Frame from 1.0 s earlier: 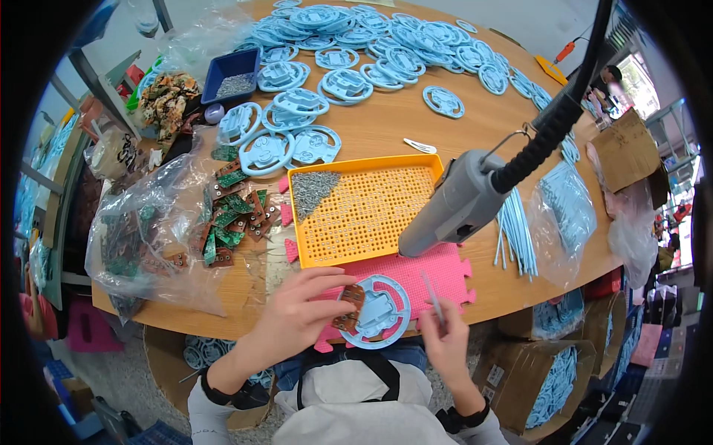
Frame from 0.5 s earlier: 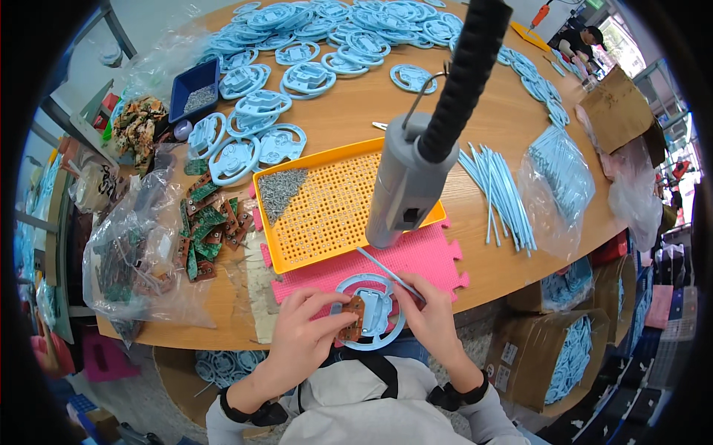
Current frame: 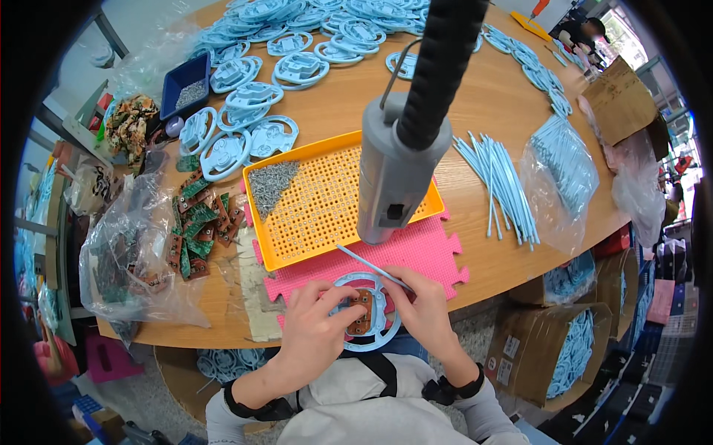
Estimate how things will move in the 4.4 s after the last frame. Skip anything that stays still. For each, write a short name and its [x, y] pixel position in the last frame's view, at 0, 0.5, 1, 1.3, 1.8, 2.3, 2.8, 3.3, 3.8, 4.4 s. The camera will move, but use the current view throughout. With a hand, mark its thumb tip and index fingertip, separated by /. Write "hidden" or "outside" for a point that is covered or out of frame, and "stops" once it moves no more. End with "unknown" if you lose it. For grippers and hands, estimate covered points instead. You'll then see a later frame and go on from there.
thin light blue plastic rod: [375, 268] [372, 268] [432, 282] [444, 299] [437, 290] [428, 276] [424, 269] [419, 268] stops
gray electric screwdriver: [399, 167] [399, 167] [399, 167] [399, 167] [399, 167] [399, 167] [399, 167] [399, 167] [529, 214] [469, 167]
left hand: [342, 322]/[360, 310] [362, 335]/[361, 312] [362, 338]/[365, 310] [363, 333]/[363, 303] [370, 333]/[367, 305] [366, 329]/[355, 304] [368, 326]/[356, 300] [371, 328]/[362, 299] [375, 332]/[364, 307] [376, 341]/[365, 312]
right hand: [385, 283]/[384, 270] [385, 283]/[382, 271] [441, 292]/[437, 279] [444, 306]/[435, 291] [441, 298]/[424, 288] [431, 285]/[412, 277] [425, 278]/[408, 273] [423, 276]/[459, 189] [527, 248]/[481, 155] [446, 216]/[418, 121]

